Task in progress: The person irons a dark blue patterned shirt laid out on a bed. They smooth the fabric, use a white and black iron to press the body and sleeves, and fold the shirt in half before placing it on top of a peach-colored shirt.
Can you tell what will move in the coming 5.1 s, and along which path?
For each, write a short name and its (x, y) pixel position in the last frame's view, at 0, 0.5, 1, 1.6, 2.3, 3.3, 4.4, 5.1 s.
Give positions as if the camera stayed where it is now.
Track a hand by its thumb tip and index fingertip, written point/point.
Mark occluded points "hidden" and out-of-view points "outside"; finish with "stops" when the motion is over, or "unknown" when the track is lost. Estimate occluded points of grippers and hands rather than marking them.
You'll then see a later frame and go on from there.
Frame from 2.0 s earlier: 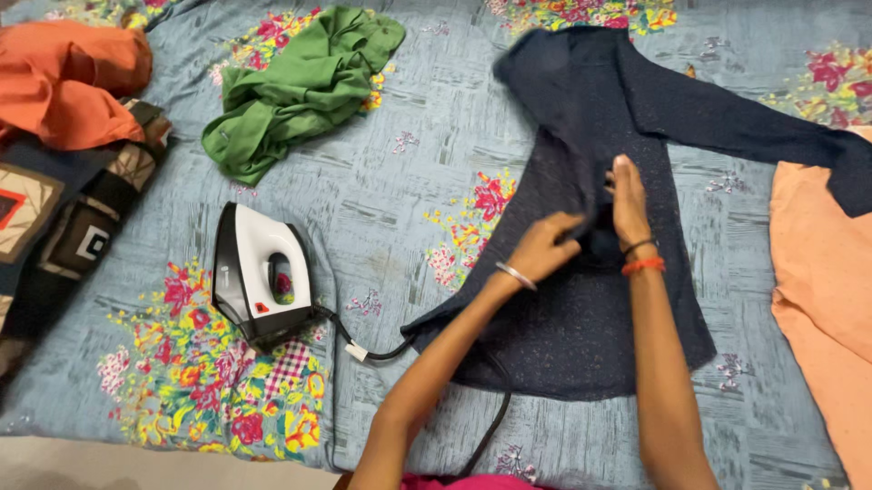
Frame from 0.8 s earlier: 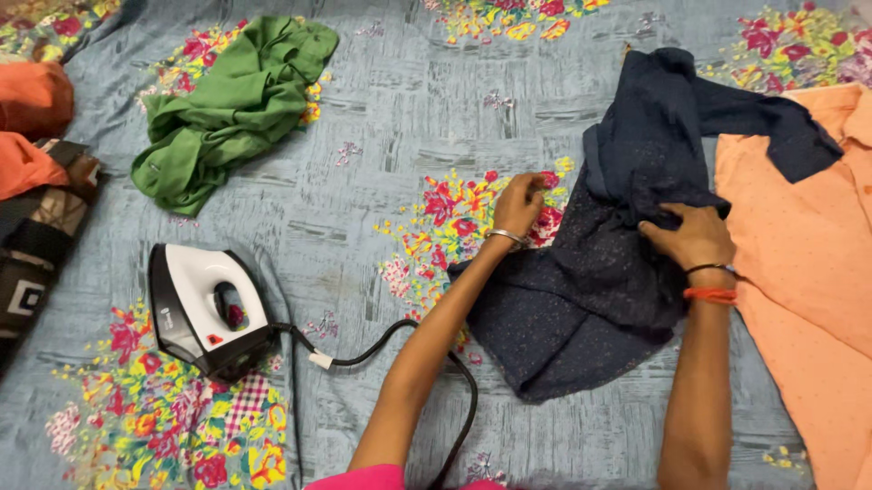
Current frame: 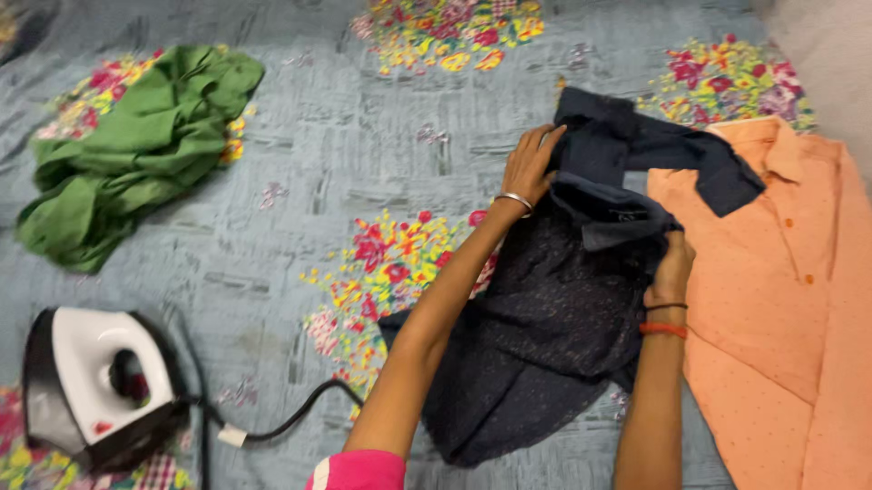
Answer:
dark blue patterned shirt: (565, 272) (593, 262) (555, 289) (412, 264) (467, 298) (482, 287) (450, 221) (468, 211)
left hand: (549, 173)/(565, 125) (599, 172)/(602, 166) (454, 176)/(437, 177) (41, 163)/(78, 170) (373, 283)/(368, 264) (309, 249)/(304, 241) (431, 249)/(379, 192) (400, 206)/(397, 214)
right hand: (673, 228)/(655, 228) (788, 228)/(740, 208) (639, 219)/(648, 209) (469, 178)/(490, 157) (525, 254)/(546, 242) (625, 191)/(650, 188) (520, 274)/(530, 274) (637, 229)/(616, 214)

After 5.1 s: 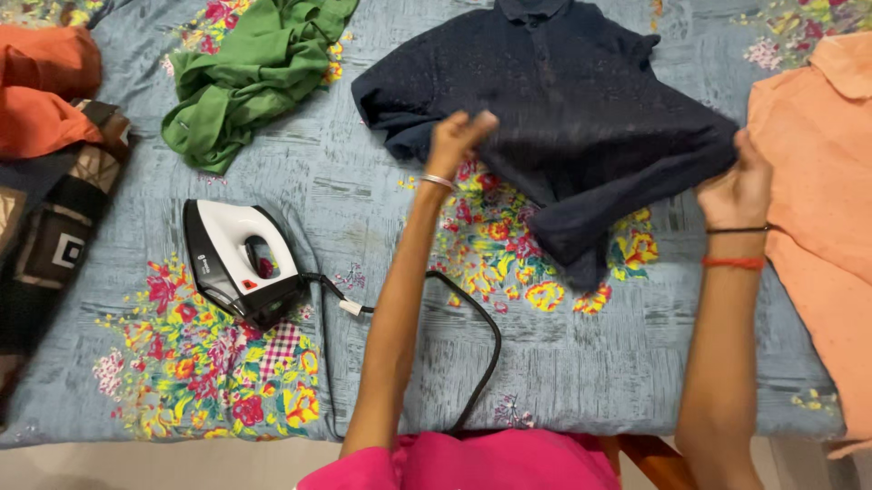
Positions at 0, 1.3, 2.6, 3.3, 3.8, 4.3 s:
dark blue patterned shirt: (559, 122) (548, 135) (554, 210) (525, 187) (526, 196) (545, 182)
left hand: (489, 121)/(483, 133) (470, 201)/(468, 170) (466, 246)/(440, 207) (582, 175)/(569, 143) (582, 154)/(574, 182) (594, 144)/(599, 137)
right hand: (739, 127)/(716, 115) (692, 204)/(688, 176) (700, 253)/(724, 234) (664, 162)/(667, 157) (605, 175)/(605, 146) (766, 96)/(784, 70)

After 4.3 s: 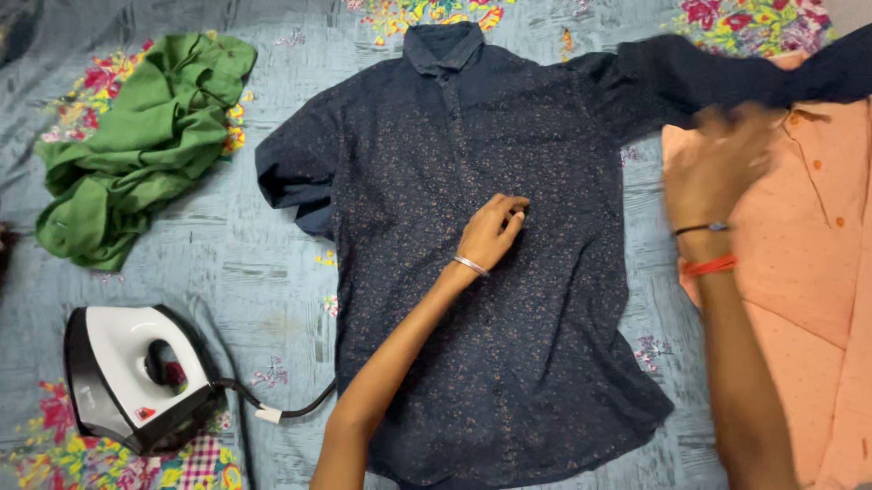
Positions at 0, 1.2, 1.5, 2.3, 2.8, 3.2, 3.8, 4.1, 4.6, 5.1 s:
dark blue patterned shirt: (477, 252) (457, 227) (473, 228) (464, 193) (446, 185) (449, 202) (439, 209) (452, 185) (459, 181) (455, 195)
left hand: (521, 214)/(526, 203) (274, 163)/(260, 143) (336, 121)/(315, 98) (350, 94)/(328, 50) (354, 250)/(315, 227) (346, 330)/(329, 340) (326, 335)/(322, 326) (508, 311)/(507, 272) (521, 295)/(526, 272) (550, 126)/(543, 91)
right hand: (689, 153)/(704, 127) (399, 132)/(400, 125) (508, 74)/(512, 58) (490, 69)/(502, 39) (458, 246)/(459, 213) (378, 366)/(368, 322) (494, 318)/(496, 291) (608, 289)/(630, 283) (633, 273)/(662, 258) (625, 80)/(614, 74)

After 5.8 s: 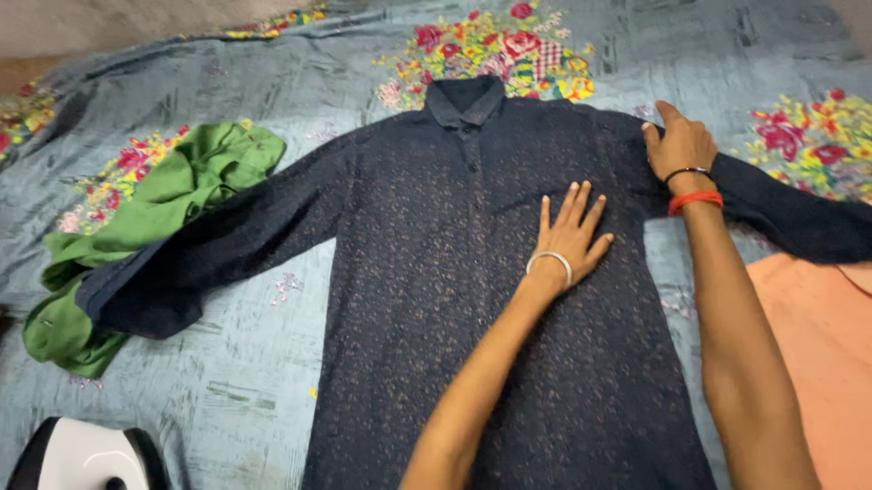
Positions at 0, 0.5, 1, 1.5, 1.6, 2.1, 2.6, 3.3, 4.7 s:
dark blue patterned shirt: (490, 306) (481, 282) (490, 281) (495, 306) stops
white and black iron: (89, 463) (89, 463) (89, 463) (89, 463) (89, 463) (89, 463) (89, 463) outside (330, 403)
left hand: (610, 237)/(600, 195) (529, 195)/(529, 170) (396, 161)/(386, 133) (539, 382)/(524, 323) (528, 412)/(517, 354) outside outside outside (308, 477)/(306, 483)
right hand: (644, 127)/(655, 111) (592, 130)/(609, 103) (507, 147)/(521, 114) (535, 363)/(543, 317) (545, 416)/(555, 366) outside outside outside (297, 417)/(292, 332)

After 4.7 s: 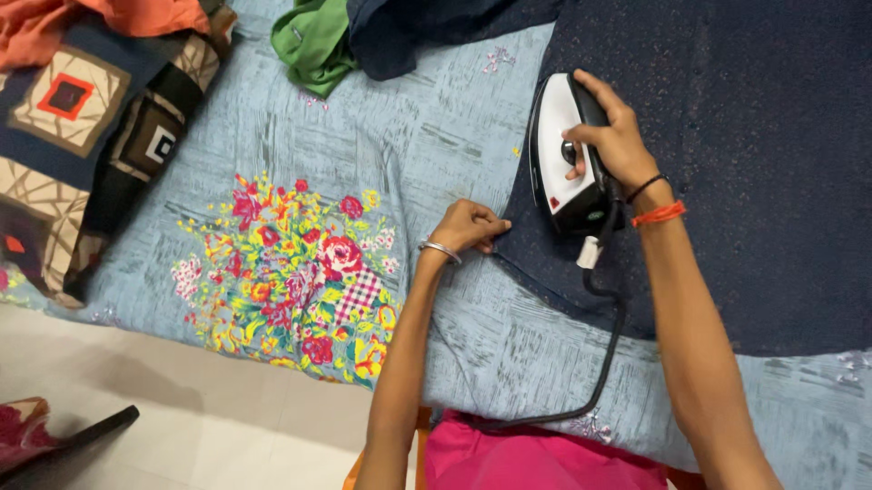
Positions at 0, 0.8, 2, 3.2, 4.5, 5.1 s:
white and black iron: (570, 152) (551, 224) (632, 117) outside outside (671, 45)
left hand: (509, 225)/(498, 236) (508, 229)/(499, 240) (582, 62)/(580, 40) (538, 4)/outside (591, 65)/(587, 27) (570, 118)/(578, 80)
right hand: (567, 138)/(574, 71) (553, 210)/(568, 137) (644, 89)/(665, 32) outside outside (667, 7)/outside

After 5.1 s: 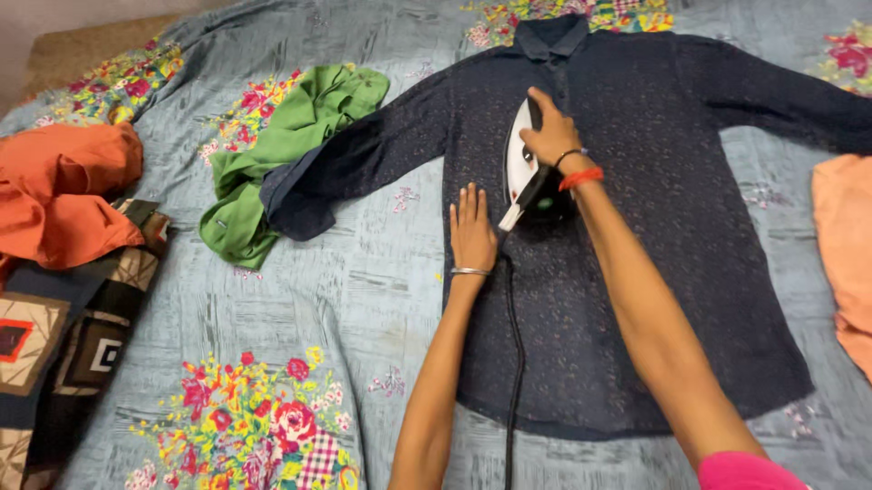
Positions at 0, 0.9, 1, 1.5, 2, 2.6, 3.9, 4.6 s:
white and black iron: (534, 161) (620, 141) (617, 117) (615, 134) (639, 119) (656, 138) (733, 295) (760, 364)
left hand: (480, 223)/(478, 193) (575, 150)/(574, 124) (576, 151)/(574, 124) (578, 157)/(572, 127) (574, 159)/(568, 128) (577, 156)/(571, 126) (664, 368)/(646, 293) (657, 382)/(665, 341)
right hand: (521, 135)/(530, 87) (624, 120)/(622, 73) (621, 96)/(620, 53) (621, 115)/(633, 73) (638, 98)/(643, 51) (669, 117)/(674, 69) (737, 271)/(763, 202) (770, 363)/(777, 289)

